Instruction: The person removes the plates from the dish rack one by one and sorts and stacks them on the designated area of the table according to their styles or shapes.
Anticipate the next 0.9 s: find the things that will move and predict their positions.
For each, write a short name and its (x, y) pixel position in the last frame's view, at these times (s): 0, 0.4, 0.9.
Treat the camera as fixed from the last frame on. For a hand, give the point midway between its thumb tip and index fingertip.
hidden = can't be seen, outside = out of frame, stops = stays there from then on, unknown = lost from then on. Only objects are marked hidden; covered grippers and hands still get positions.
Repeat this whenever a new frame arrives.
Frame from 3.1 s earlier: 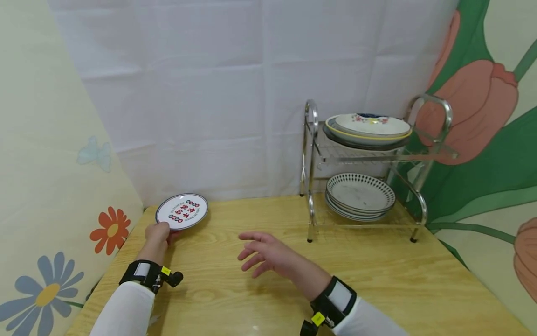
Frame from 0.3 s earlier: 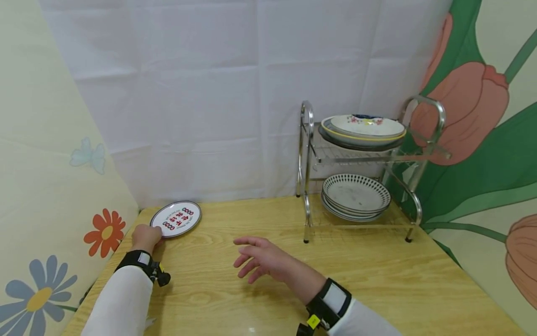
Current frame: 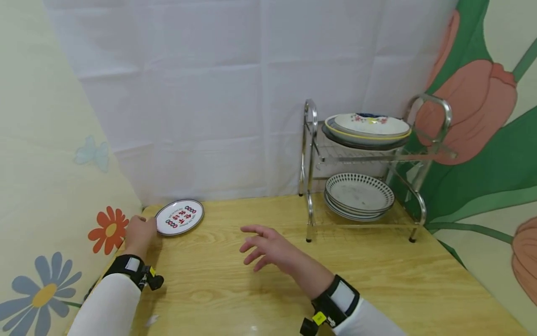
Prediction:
left hand: (158, 221) (187, 202) (230, 198)
right hand: (253, 234) (262, 202) (279, 147)

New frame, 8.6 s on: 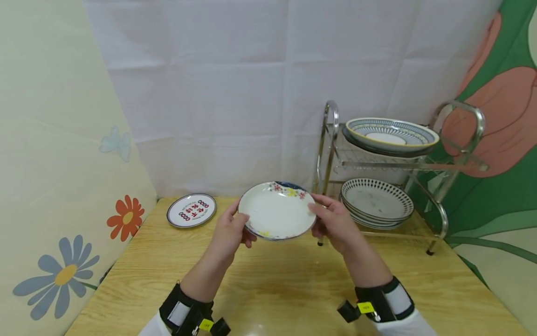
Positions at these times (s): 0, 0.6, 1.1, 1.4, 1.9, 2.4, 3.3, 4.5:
white plate with floral rim: (278, 210) (267, 200) (250, 187) (231, 182) (197, 186) (189, 202) (190, 207) (190, 207)
left hand: (259, 206) (249, 198) (232, 187) (214, 184) (185, 192) (174, 205) (177, 213) (180, 220)
right hand: (319, 201) (312, 200) (296, 210) (284, 222) (271, 235) (261, 248) (260, 252) (256, 259)

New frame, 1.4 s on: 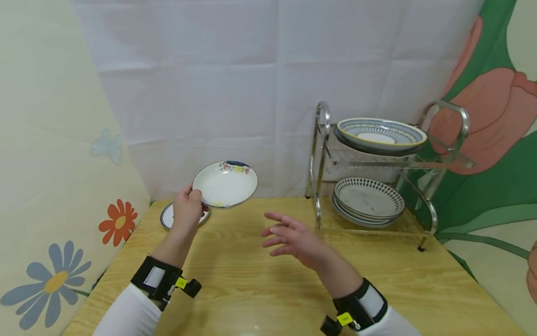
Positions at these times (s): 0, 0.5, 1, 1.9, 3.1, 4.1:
white plate with floral rim: (225, 184) (191, 188) (183, 204) (184, 210) stops
left hand: (208, 186) (179, 194) (168, 208) (171, 216) (174, 223) (175, 207)
right hand: (279, 222) (266, 236) (256, 248) (255, 253) (251, 259) (250, 260)

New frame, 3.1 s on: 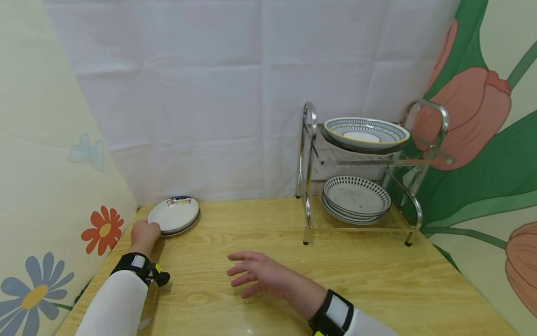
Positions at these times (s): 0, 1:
left hand: (163, 228) (163, 211)

